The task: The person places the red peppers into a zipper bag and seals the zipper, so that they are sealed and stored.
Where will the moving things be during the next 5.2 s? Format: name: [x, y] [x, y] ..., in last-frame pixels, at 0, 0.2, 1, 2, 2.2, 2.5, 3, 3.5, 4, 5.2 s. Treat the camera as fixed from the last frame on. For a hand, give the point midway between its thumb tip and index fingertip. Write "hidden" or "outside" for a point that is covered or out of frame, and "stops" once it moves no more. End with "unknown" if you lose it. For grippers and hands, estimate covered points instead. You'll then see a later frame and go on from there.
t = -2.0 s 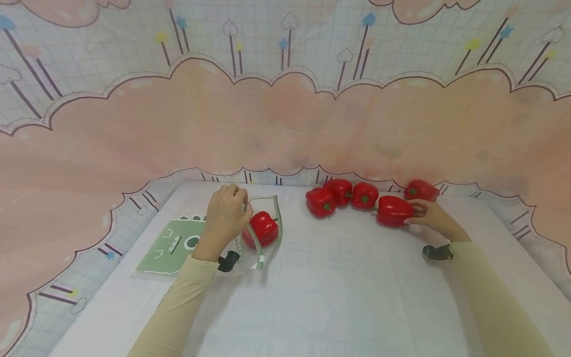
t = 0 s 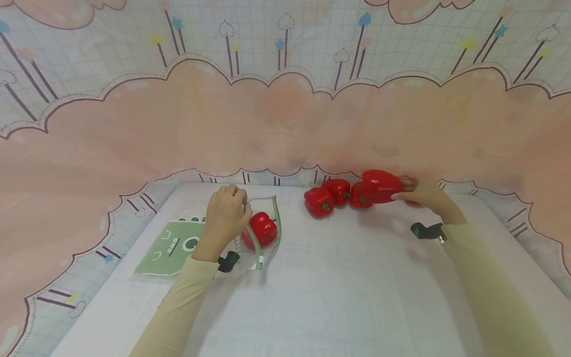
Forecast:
red bell pepper: [260, 230] [260, 230] [260, 230] [260, 230] [260, 230] [260, 230] [260, 230] [255, 233] [245, 237] hidden
red bell pepper: [382, 185] [374, 184] [342, 182] [306, 204] [303, 208] [299, 213] [297, 219] [287, 222] [275, 224] [266, 227]
right hand: [385, 187] [377, 185] [348, 182] [309, 201] [306, 203] [302, 209] [300, 214] [291, 216] [279, 218] [269, 219]

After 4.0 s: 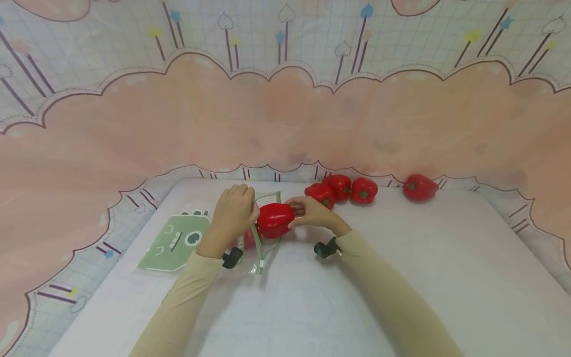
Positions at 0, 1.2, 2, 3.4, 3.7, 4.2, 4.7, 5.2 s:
red bell pepper: [245, 233] hidden hidden [210, 239] stops
red bell pepper: [275, 220] [266, 224] [260, 222] [253, 223] stops
right hand: [279, 214] [269, 216] [266, 214] [274, 215] [284, 208] [314, 194] [343, 188] [364, 183]

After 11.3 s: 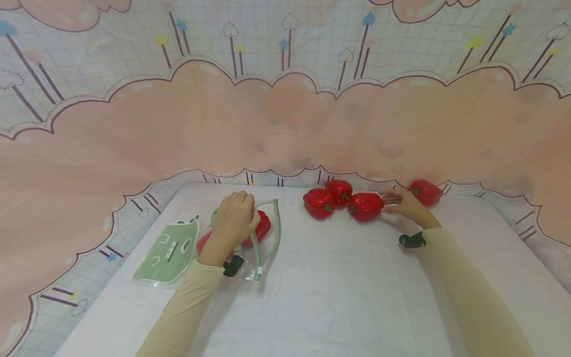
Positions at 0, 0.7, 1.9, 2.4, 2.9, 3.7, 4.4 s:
red bell pepper: [366, 206] [365, 208] [366, 209] [367, 206] [367, 203] [354, 203] [322, 212]
right hand: [374, 201] [372, 204] [367, 207] [368, 204] [369, 201] [354, 201] [324, 209]

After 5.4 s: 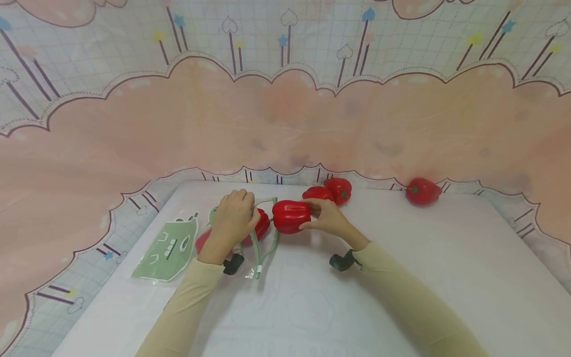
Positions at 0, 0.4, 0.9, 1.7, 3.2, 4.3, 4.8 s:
red bell pepper: [211, 241] [211, 241] [211, 241] [208, 241] [198, 245] stops
red bell pepper: [291, 216] [286, 218] [283, 218] [275, 221] [262, 225] [253, 238] [253, 239]
right hand: [294, 213] [287, 215] [284, 216] [278, 218] [267, 222] [266, 240] [277, 229]

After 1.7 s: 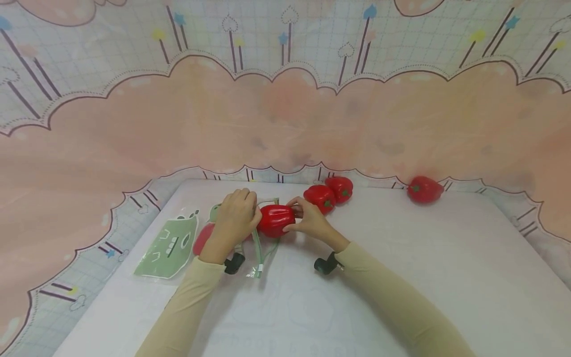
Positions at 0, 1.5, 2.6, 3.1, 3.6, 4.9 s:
red bell pepper: [276, 220] [263, 224] [254, 237] stops
right hand: [279, 217] [268, 221] [267, 239] [278, 228] [296, 214] [328, 198]

